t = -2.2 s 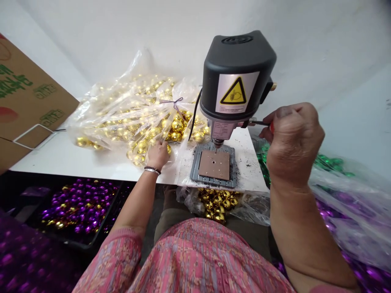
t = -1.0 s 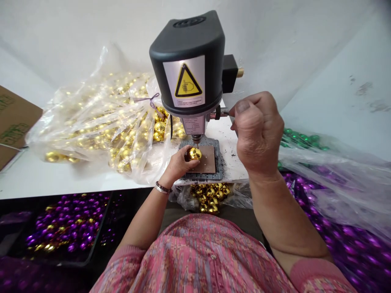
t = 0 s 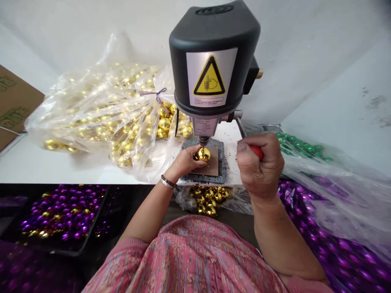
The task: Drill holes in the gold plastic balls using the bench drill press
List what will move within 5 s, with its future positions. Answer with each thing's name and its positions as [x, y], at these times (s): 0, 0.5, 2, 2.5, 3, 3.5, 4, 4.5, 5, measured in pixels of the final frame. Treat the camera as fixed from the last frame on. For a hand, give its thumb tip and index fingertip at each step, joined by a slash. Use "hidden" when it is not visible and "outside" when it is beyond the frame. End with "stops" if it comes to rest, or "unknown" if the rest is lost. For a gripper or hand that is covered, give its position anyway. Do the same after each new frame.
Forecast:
drill press feed lever with red knob: [246, 140] [240, 137] [246, 122] [246, 123] [247, 124] [247, 126] [248, 124] [244, 131] [240, 135]
gold plastic ball: hidden hidden [159, 155] [162, 156] [163, 155] [195, 155] [201, 154] [204, 156] [205, 156]
left hand: [205, 163]/[206, 152] [206, 163]/[206, 152] [114, 144]/[127, 142] [162, 160]/[162, 152] [165, 164]/[161, 143] [199, 159]/[196, 149] [203, 162]/[203, 147] [206, 164]/[207, 149] [207, 165]/[206, 151]
right hand: [241, 144]/[238, 148] [236, 154]/[234, 150] [264, 112]/[250, 124] unknown

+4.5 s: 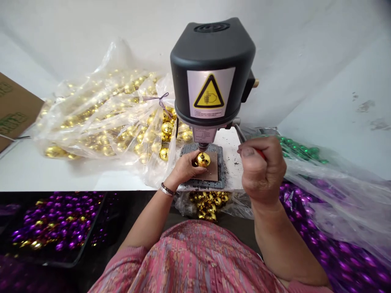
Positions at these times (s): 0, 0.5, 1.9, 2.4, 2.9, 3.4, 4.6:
drill press feed lever with red knob: [243, 139] [239, 142] [249, 122] [250, 123] [246, 133] [240, 141] [242, 132]
gold plastic ball: hidden hidden [182, 159] [196, 159] [203, 159] [203, 160] hidden
left hand: [205, 168]/[207, 154] [206, 169]/[205, 156] [184, 163]/[185, 154] [201, 164]/[198, 153] [205, 166]/[205, 152] [205, 167]/[205, 151] [179, 165]/[181, 160]
right hand: [247, 149]/[239, 153] [246, 153]/[238, 149] [264, 103]/[246, 119] [265, 102]/[250, 123] [245, 137]/[243, 149] [235, 156]/[233, 158] [259, 123]/[249, 139]

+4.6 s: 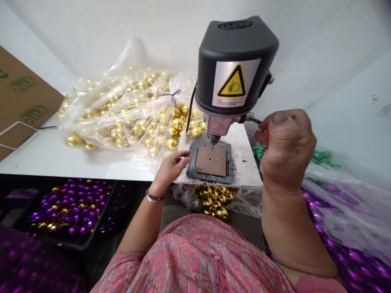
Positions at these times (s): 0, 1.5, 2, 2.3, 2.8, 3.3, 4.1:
drill press feed lever with red knob: [258, 122] [259, 126] [261, 125] [258, 129] [252, 134] [259, 125] [259, 119]
gold plastic ball: [173, 143] [201, 153] [209, 154] [211, 154] [211, 155] [211, 154] hidden
left hand: [188, 158]/[191, 154] [207, 157]/[204, 151] [211, 161]/[211, 147] [212, 162]/[213, 148] [214, 163]/[214, 149] [214, 163]/[212, 150] [188, 164]/[191, 155]
right hand: [276, 112]/[264, 129] [269, 128]/[255, 137] [267, 130]/[255, 137] [259, 137]/[252, 143] [250, 151]/[244, 148] [267, 129]/[257, 136] [279, 108]/[262, 125]

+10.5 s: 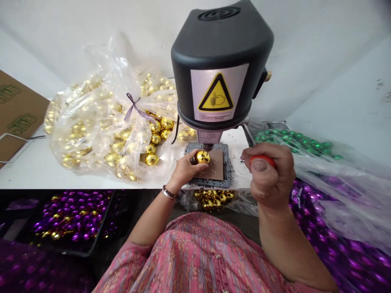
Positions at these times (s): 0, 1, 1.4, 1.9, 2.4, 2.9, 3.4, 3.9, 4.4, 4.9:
drill press feed lever with red knob: [251, 143] [253, 145] [253, 144] [253, 140] [257, 100] [256, 102] [259, 133] [248, 141] [253, 133] [252, 131]
gold plastic ball: [202, 158] [200, 155] [202, 155] [192, 159] [196, 158] [206, 159] [207, 159] [208, 159] [207, 159] hidden
left hand: [207, 164]/[204, 153] [206, 160]/[205, 155] [207, 162]/[203, 152] [193, 160]/[192, 148] [202, 161]/[200, 154] [209, 166]/[207, 152] [210, 167]/[208, 152] [210, 166]/[208, 152] [210, 166]/[207, 153] [193, 183]/[194, 168]
right hand: [252, 162]/[245, 154] [252, 160]/[244, 153] [252, 160]/[244, 153] [262, 147]/[250, 149] [285, 28]/[279, 69] [280, 21]/[289, 61] [264, 129]/[259, 142] [245, 161]/[240, 158] [264, 139]/[250, 143] [275, 123]/[259, 134]

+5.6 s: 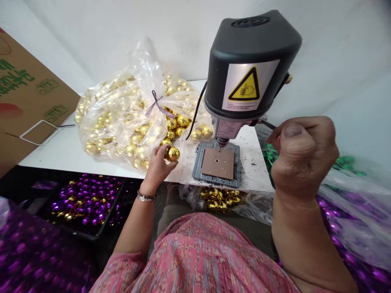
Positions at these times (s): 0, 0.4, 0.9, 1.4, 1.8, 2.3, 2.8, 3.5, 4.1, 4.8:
drill press feed lever with red knob: [271, 127] [272, 128] [281, 127] [276, 130] [264, 138] [262, 139] [274, 124] [273, 127] [276, 129] [274, 130]
gold plastic ball: [173, 154] [200, 159] [213, 153] [218, 156] [218, 157] [218, 157] [218, 190] hidden hidden hidden
gold plastic ball: hidden hidden hidden hidden hidden hidden hidden [187, 151] [207, 162] [198, 156]
left hand: [174, 161]/[170, 146] [204, 165]/[200, 154] [217, 157]/[215, 152] [221, 163]/[218, 151] [221, 164]/[218, 151] [221, 164]/[218, 151] [208, 171]/[207, 155] [190, 154]/[187, 143] [209, 168]/[205, 152] [201, 159]/[198, 147]
right hand: [291, 127]/[273, 133] [288, 130]/[271, 135] [293, 129]/[273, 136] [280, 137]/[269, 143] [259, 157]/[256, 153] [264, 153]/[258, 149] [302, 112]/[281, 127] [298, 123]/[277, 132] [295, 128]/[273, 136] [290, 134]/[270, 139]

